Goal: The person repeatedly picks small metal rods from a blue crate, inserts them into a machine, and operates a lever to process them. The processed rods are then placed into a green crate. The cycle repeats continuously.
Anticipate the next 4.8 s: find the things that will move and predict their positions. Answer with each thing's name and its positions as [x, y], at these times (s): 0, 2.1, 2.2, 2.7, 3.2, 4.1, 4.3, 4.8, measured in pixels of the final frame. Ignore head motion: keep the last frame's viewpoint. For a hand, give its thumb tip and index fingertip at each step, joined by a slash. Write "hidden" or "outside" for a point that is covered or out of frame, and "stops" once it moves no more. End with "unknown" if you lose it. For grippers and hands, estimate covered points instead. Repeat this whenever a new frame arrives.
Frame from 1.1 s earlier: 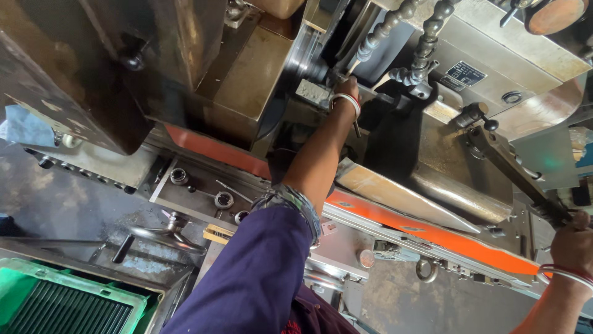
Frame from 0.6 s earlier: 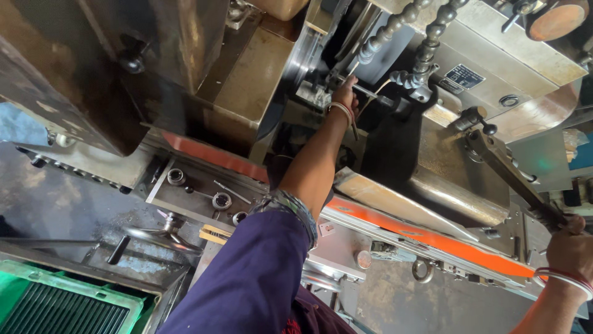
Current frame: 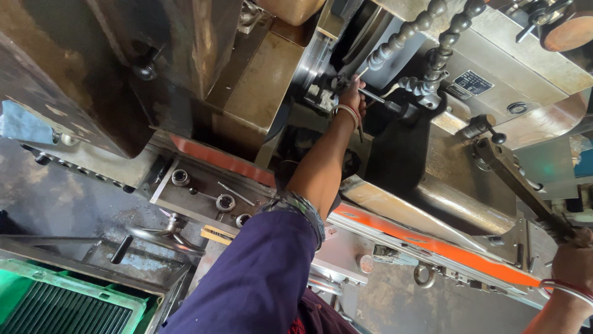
shiny steel rod: [360, 129] [378, 120] [385, 137] [250, 180] [71, 236] [29, 324] hidden hidden
thin metal pin: hidden hidden hidden hidden [87, 227] [36, 308] [25, 319] outside
left hand: [358, 67]/[369, 77] [372, 88]/[375, 91] [398, 111]/[400, 102] [171, 153]/[158, 138] [58, 221]/[74, 236] outside outside outside
right hand: [584, 238]/[576, 248] [553, 268]/[562, 266] [461, 286]/[475, 281] [185, 215]/[185, 186] [85, 229]/[94, 242] [47, 315]/[43, 312] [56, 311]/[55, 310] outside

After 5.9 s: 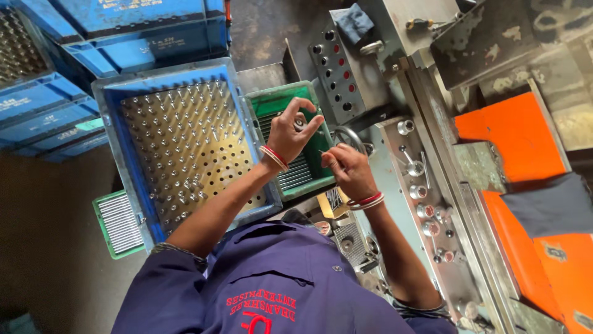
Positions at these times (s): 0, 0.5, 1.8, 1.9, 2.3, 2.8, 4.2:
shiny steel rod: [299, 123] [301, 139] [257, 151] [265, 157] [256, 171] [278, 174] [517, 116]
thin metal pin: [312, 137] [315, 146] hidden hidden outside outside hidden
left hand: [318, 119]/[310, 116] [313, 126]/[308, 141] [253, 116]/[255, 119] [260, 120]/[264, 122] [252, 139]/[257, 143] [273, 138]/[277, 143] [577, 84]/[575, 86]
right hand: [323, 156]/[326, 162] [323, 154]/[324, 146] [389, 282]/[378, 294] [392, 287]/[382, 299] [394, 322]/outside outside outside

